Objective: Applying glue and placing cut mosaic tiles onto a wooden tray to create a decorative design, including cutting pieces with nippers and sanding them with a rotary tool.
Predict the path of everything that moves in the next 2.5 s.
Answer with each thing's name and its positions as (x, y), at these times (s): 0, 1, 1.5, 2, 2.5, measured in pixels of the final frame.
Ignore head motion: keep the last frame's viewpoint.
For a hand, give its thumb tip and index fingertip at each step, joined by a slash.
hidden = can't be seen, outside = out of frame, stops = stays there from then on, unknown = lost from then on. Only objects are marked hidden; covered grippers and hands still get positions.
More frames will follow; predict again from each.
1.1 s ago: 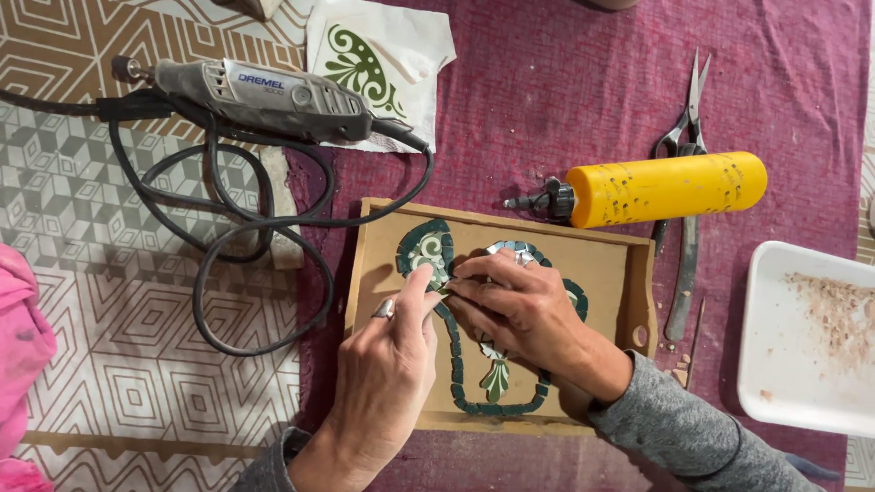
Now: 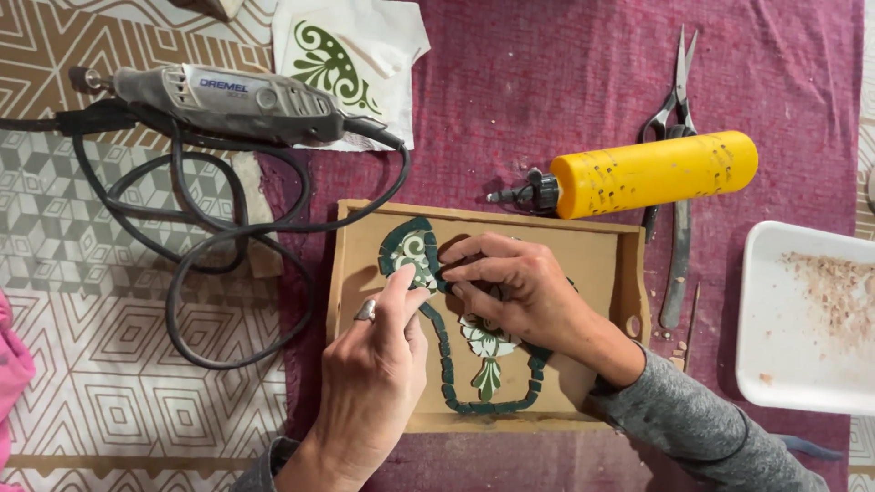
right hand: (466, 295)/(449, 284) (449, 307)/(436, 294) (453, 306)/(435, 290) (449, 305)/(448, 288) (445, 303)/(435, 282)

